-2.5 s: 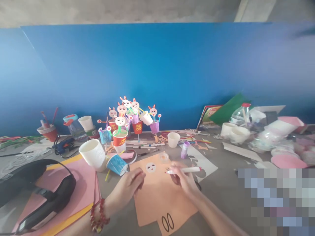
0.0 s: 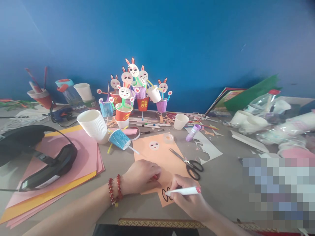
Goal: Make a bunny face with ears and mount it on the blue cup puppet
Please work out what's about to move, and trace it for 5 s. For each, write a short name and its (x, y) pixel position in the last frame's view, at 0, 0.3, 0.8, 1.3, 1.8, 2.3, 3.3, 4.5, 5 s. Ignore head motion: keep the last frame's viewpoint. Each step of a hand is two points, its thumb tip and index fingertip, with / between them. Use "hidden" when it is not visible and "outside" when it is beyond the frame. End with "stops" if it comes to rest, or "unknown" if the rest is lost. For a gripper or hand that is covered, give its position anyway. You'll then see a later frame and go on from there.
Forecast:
white marker with red end: (184, 191) (184, 191) (183, 192) (183, 193) (184, 195) (185, 191) (184, 193) (191, 187) (190, 192)
right hand: (170, 191)/(178, 197) (171, 190)/(178, 197) (172, 192)/(177, 197) (171, 194)/(178, 198) (173, 197)/(181, 201) (172, 191)/(177, 196) (172, 193)/(178, 198) (180, 189)/(184, 193) (178, 191)/(183, 197)

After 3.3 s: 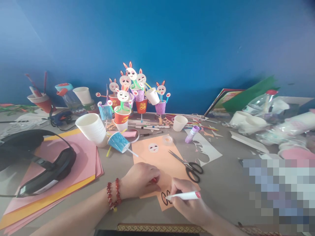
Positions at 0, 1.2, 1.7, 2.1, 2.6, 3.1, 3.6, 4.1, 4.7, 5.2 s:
white marker with red end: (184, 196) (190, 190) (189, 195) (189, 194) (189, 196) (189, 198) (190, 194) (189, 195) stops
right hand: (171, 196)/(178, 201) (180, 192)/(184, 196) (178, 194)/(183, 200) (178, 193)/(183, 199) (178, 196)/(184, 201) (180, 199)/(186, 203) (178, 193)/(184, 198) (178, 194)/(183, 200) (179, 196)/(185, 201) (181, 199)/(186, 202)

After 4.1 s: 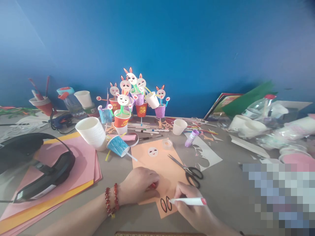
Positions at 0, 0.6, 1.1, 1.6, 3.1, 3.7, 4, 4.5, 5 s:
right hand: (177, 200)/(183, 206) (179, 202)/(184, 208) (181, 206)/(186, 209) (178, 202)/(183, 207) stops

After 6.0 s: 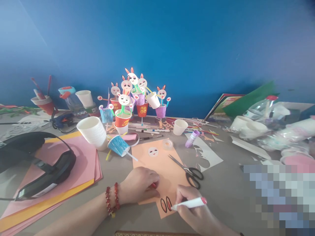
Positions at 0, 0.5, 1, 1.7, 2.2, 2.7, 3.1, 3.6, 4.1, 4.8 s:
white marker with red end: (189, 204) (189, 202) (184, 204) stops
right hand: (179, 205)/(185, 210) (175, 201)/(181, 205) (171, 203)/(176, 209) (171, 204)/(178, 210) (171, 203)/(177, 207) (171, 204)/(178, 209) (171, 204)/(178, 210) (171, 205)/(178, 210) (171, 204)/(178, 209) (171, 207)/(178, 211)

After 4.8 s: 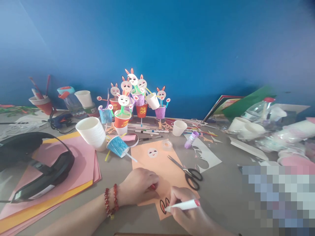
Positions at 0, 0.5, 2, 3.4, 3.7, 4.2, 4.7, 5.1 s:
white marker with red end: (183, 206) (183, 206) (183, 205) (180, 169) (178, 173) (174, 178) stops
red marker cap: (153, 187) (152, 187) (153, 187) (155, 173) (154, 172) hidden hidden hidden
left hand: (158, 197)/(153, 191) (158, 196)/(153, 191) (157, 197)/(152, 191) (156, 171)/(157, 175) (156, 168)/(157, 175) (155, 170)/(155, 175) (156, 169)/(156, 175) (157, 172)/(155, 177)
right hand: (170, 208)/(177, 212) (171, 208)/(178, 212) (170, 205)/(176, 210) (169, 169)/(172, 171) (167, 172)/(170, 176) (161, 176)/(160, 179) (162, 174)/(162, 176) (163, 174)/(163, 178)

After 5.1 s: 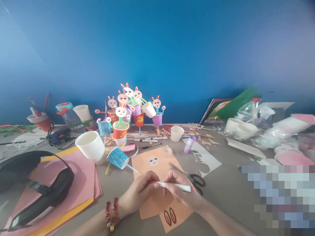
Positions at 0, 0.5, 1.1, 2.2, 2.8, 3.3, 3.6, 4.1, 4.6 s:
white marker with red end: (174, 186) (176, 188) (196, 206) (193, 211) stops
left hand: (159, 181)/(157, 187) (161, 183)/(158, 190) (160, 185)/(161, 193) stops
right hand: (165, 182)/(166, 187) (162, 185)/(164, 187) (182, 208)/(187, 212) (180, 210)/(187, 217) (181, 211)/(188, 218) stops

